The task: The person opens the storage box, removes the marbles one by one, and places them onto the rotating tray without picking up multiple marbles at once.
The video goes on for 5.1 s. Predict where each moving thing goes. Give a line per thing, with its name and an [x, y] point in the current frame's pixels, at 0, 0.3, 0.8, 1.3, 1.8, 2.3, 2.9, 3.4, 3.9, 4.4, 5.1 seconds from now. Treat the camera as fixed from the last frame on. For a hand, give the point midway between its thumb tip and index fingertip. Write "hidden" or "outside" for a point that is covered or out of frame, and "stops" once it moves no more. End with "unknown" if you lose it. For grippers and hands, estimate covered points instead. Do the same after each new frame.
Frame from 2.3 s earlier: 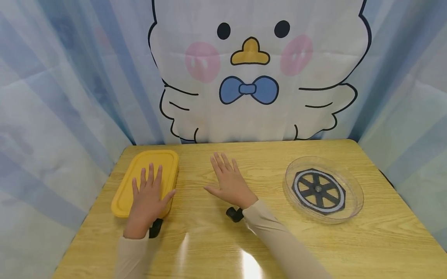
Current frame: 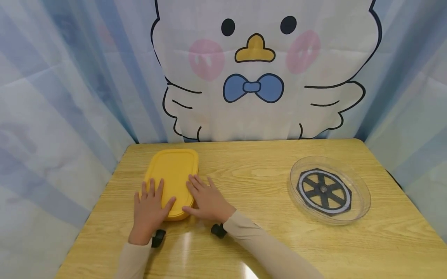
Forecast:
yellow storage box: [172, 193] [185, 192] [200, 190] [215, 185] [231, 182] [235, 181] [239, 180] [239, 180] [238, 180] [238, 180] [238, 175]
yellow box lid: [170, 181] [184, 181] [200, 179] [215, 175] [231, 172] [235, 171] [238, 172] [238, 172] [238, 171] [238, 166] [235, 132]
left hand: [171, 188] [183, 190] [203, 188] [218, 184] [236, 182] [244, 184] [248, 194] [244, 200] [243, 201] [244, 190] [233, 129]

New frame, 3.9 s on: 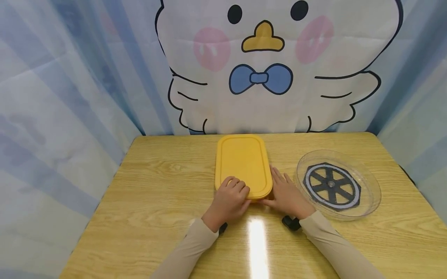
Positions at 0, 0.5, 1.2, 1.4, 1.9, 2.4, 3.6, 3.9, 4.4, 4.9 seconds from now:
yellow box lid: [243, 165] [244, 161] [241, 126] [222, 118] [187, 118] [170, 132] [175, 164] stops
left hand: [248, 195] [250, 184] [239, 123] [224, 104] [167, 99] [143, 133] [162, 187] [158, 190] [152, 194] [169, 174]

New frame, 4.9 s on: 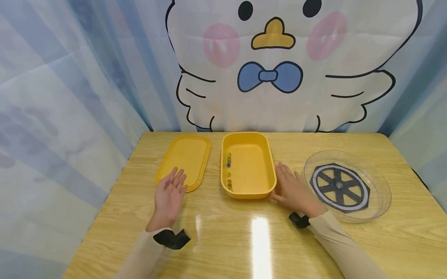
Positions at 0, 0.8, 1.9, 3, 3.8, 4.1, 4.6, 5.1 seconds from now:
yellow storage box: [248, 166] [248, 166] hidden hidden [277, 178] stops
green glass marble: [229, 155] [229, 155] [229, 155] [229, 155] [229, 155] [229, 155] [254, 174] [256, 168]
left hand: [176, 171] [231, 168] unknown
right hand: [273, 179] [269, 171] unknown

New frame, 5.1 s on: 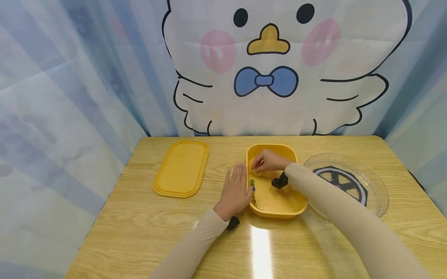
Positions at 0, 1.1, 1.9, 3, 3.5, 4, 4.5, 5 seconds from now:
green glass marble: [254, 171] [326, 158] [334, 173] [337, 180] stops
right hand: [255, 170] [323, 158] [332, 173] [332, 163] [288, 155] [260, 171] [254, 179] [253, 182]

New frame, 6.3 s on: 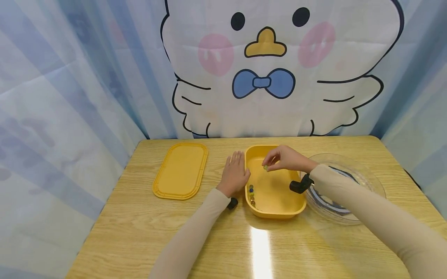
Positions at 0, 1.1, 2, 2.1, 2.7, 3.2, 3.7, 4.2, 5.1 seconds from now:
green glass marble: [265, 167] [324, 168] [319, 170] stops
right hand: [266, 168] [323, 168] [318, 170] [318, 170] [318, 167] [294, 156] [264, 172] [254, 184] [253, 187]

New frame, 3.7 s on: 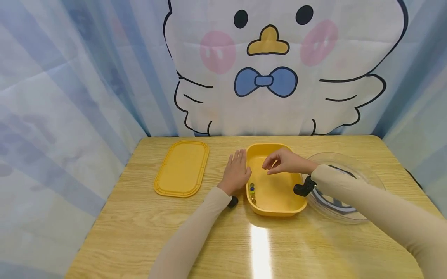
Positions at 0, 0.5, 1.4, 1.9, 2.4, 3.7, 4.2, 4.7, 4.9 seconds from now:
green glass marble: [252, 184] [252, 184] [252, 185] [261, 182] [274, 166] [332, 162] [336, 169] stops
right hand: [266, 171] [255, 182] [254, 186] [262, 181] [274, 168] [331, 162] [335, 169] stops

